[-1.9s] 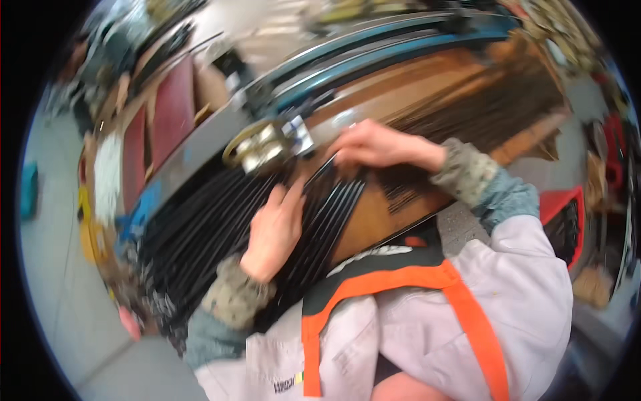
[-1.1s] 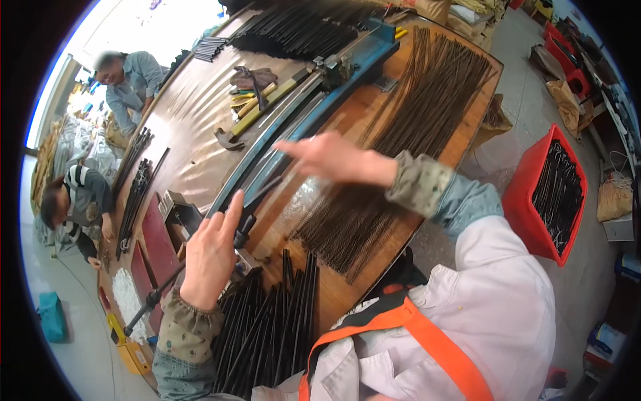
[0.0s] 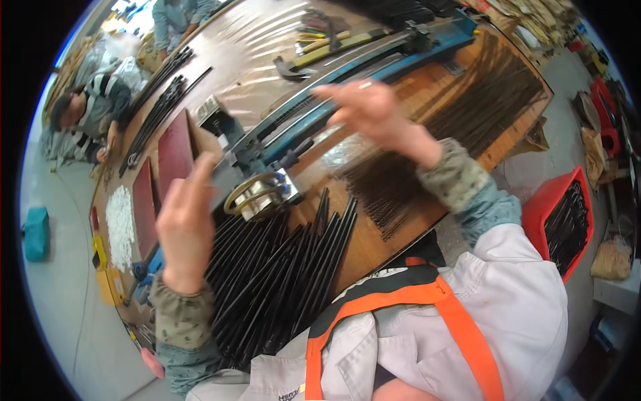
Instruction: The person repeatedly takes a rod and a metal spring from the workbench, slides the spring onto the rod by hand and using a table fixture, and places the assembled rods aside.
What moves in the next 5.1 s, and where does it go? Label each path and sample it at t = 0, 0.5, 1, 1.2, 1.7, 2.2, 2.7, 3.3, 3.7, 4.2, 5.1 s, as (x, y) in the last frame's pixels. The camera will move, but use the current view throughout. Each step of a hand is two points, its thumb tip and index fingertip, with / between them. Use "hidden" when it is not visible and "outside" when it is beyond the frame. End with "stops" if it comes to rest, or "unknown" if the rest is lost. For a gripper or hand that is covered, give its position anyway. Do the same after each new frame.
black rod with end fitting: (190, 195) (132, 254) (141, 271) (157, 243) (175, 212) (178, 209) (186, 205) (163, 200) (151, 163) hidden hidden
black rod with end fitting: hidden hidden hidden hidden hidden hidden hidden hidden (259, 265) (271, 238) (261, 146)
long metal spring: (290, 100) (162, 84) (179, 131) (271, 115) (292, 108) (285, 111) (281, 114) hidden hidden hidden hidden
long metal spring: hidden hidden hidden hidden hidden hidden hidden hidden (393, 138) (409, 120) (408, 86)
left hand: (206, 187)/(209, 154) (134, 247)/(122, 231) (146, 254)/(134, 235) (187, 214)/(184, 193) (227, 163)/(223, 161) (217, 167)/(217, 172) (218, 166)/(215, 172) (220, 219)/(211, 212) (281, 246)/(272, 247) (298, 225)/(295, 206) (283, 146)/(308, 117)
right hand: (331, 111)/(317, 94) (215, 148)/(213, 146) (262, 112)/(260, 113) (360, 55)/(358, 53) (373, 54)/(375, 53) (357, 90)/(340, 79) (316, 155)/(311, 144) (346, 165)/(354, 154) (334, 182)/(339, 176) (337, 183)/(346, 172) (371, 105)/(362, 76)

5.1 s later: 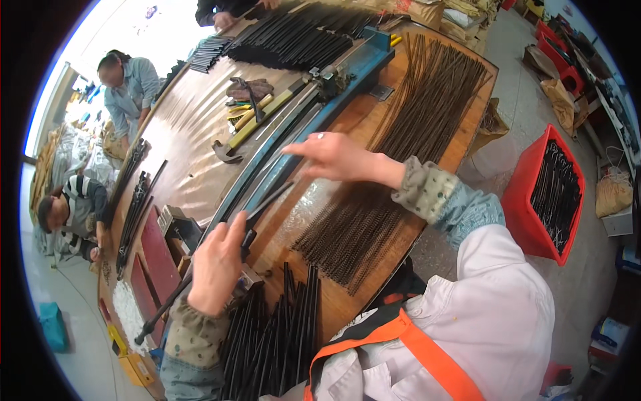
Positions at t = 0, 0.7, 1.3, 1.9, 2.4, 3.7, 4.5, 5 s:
black rod with end fitting: (212, 251) (193, 254) (131, 308) (154, 349) (169, 300) (180, 294) hidden hidden
black rod with end fitting: hidden hidden hidden hidden hidden hidden (246, 360) (250, 334)
long metal spring: (330, 142) (303, 162) (141, 190) (134, 237) (233, 192) (227, 209) hidden hidden
left hand: (231, 244)/(242, 214) (203, 252)/(210, 224) (132, 301)/(123, 292) (151, 336)/(146, 331) (192, 260)/(189, 263) (199, 261)/(198, 266) (259, 351)/(253, 347) (269, 313)/(259, 294)
right hand: (301, 174)/(283, 151) (304, 169)/(291, 156) (195, 227)/(195, 223) (188, 249)/(192, 246) (298, 111)/(299, 109) (273, 236)/(260, 230) (300, 229)/(299, 221) (301, 262)/(299, 253)

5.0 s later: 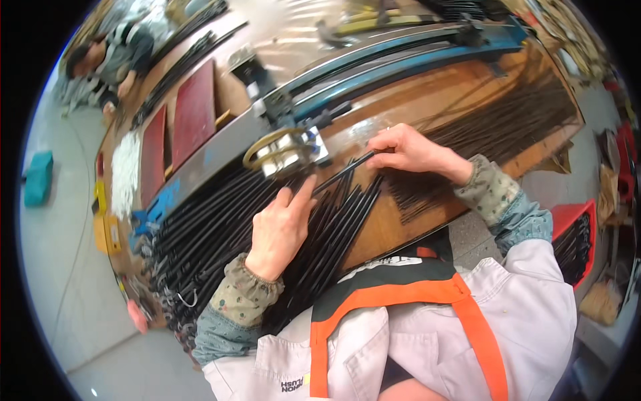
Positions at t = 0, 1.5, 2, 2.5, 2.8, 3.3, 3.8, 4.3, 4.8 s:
black rod with end fitting: (275, 221) (215, 138) (215, 137) (217, 144) (141, 141) (137, 212) (169, 182) (189, 159) (187, 161)
long metal spring: (446, 110) (420, 95) (404, 77) (388, 79) outside (177, 44) (301, 63) (332, 71) (325, 67)
left hand: (310, 204)/(312, 177) (271, 132)/(292, 105) (257, 121)/(271, 92) (262, 130)/(275, 99) (152, 129)/(149, 100) (143, 200)/(135, 183) (191, 167)/(188, 154) (250, 117)/(241, 122) (243, 115)/(236, 123)
right hand: (371, 166)/(372, 156) (390, 103)/(386, 87) (399, 81)/(389, 62) (374, 87)/(371, 63) (346, 57)/(347, 59) (235, 107)/(238, 101) (381, 46)/(382, 45) (421, 39)/(424, 39) (417, 37)/(421, 35)

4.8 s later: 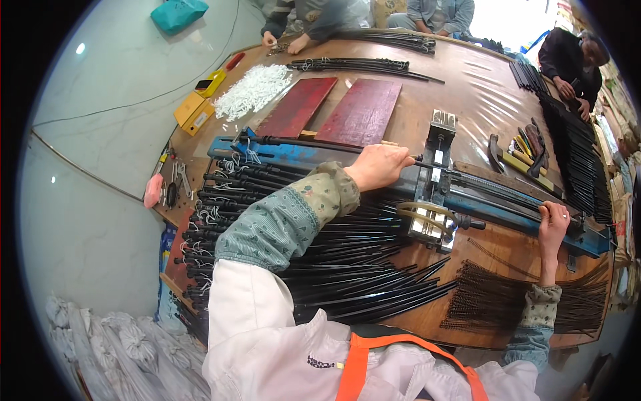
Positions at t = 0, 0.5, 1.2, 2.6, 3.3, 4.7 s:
black rod with end fitting: (340, 147) (361, 154) (356, 150) hidden hidden hidden
black rod with end fitting: hidden hidden hidden (335, 246) (415, 255) (449, 167)
long metal spring: (483, 181) (499, 190) hidden hidden hidden hidden
long metal spring: hidden hidden hidden (519, 278) (526, 286) (539, 227)
left hand: (410, 161)/(400, 161) (415, 166)/(404, 165) (402, 156)/(399, 158) (377, 262)/(386, 251) (441, 269)/(454, 261) (468, 184)/(493, 181)
right hand: (545, 206)/(547, 206) (493, 233)/(499, 220) (455, 271)/(467, 248) (454, 271)/(454, 268) (472, 283)/(484, 259) (539, 244)/(551, 230)

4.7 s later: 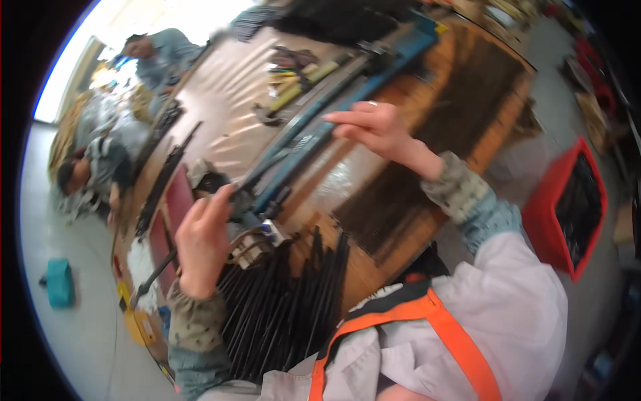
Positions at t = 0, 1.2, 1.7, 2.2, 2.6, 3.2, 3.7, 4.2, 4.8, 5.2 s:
black rod with end fitting: (195, 231) (168, 308) (174, 303) (194, 263) (194, 257) (196, 251) (184, 263) hidden hidden hidden
black rod with end fitting: hidden hidden hidden hidden hidden hidden hidden (302, 330) (288, 303) (279, 274)
long metal spring: (316, 130) (154, 174) (229, 184) (267, 162) (266, 161) hidden hidden hidden hidden hidden
long metal spring: hidden hidden hidden hidden hidden hidden hidden hidden (406, 136) (389, 145)
left hand: (224, 210)/(229, 185) (168, 296)/(162, 290) (183, 284)/(178, 277) (224, 224)/(219, 229) (217, 223)/(215, 229) (215, 223)/(212, 228) (197, 256)/(194, 250) (311, 293)/(307, 289) (314, 268)/(308, 258) (309, 244)/(311, 231)
right hand: (339, 135)/(326, 117) (214, 217)/(217, 208) (289, 123)/(290, 123) (334, 91)/(337, 86) (323, 137)/(305, 136) (295, 198)/(285, 195) (343, 219)/(337, 215) (330, 193)/(335, 196) (350, 204)/(347, 205) (355, 206)/(335, 183)

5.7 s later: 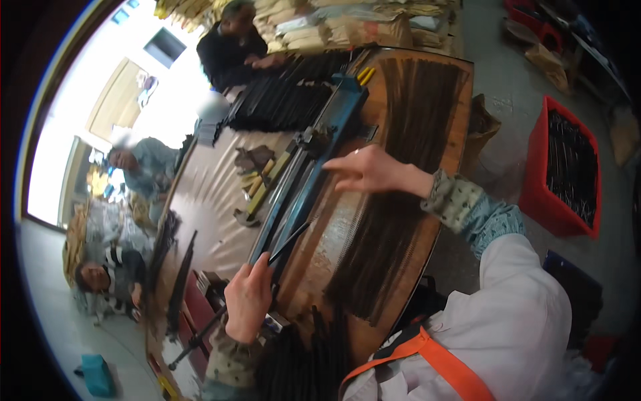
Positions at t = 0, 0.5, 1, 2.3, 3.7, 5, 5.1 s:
black rod with end fitting: (240, 296) (229, 312) (222, 341) (210, 377) (222, 343) hidden hidden
long metal spring: (340, 180) (320, 224) (283, 250) (228, 282) (259, 257) hidden hidden
left hand: (268, 271)/(266, 255) (273, 285)/(266, 265) (252, 312)/(246, 290) (215, 361)/(208, 354) (236, 308)/(235, 314) (277, 365)/(262, 361) (277, 368)/(267, 364)
right hand: (340, 190)/(322, 166) (308, 250)/(278, 228) (289, 256)/(271, 254) (267, 216)/(264, 218) (296, 270)/(277, 263) (336, 285)/(333, 279) (328, 282)/(327, 275)

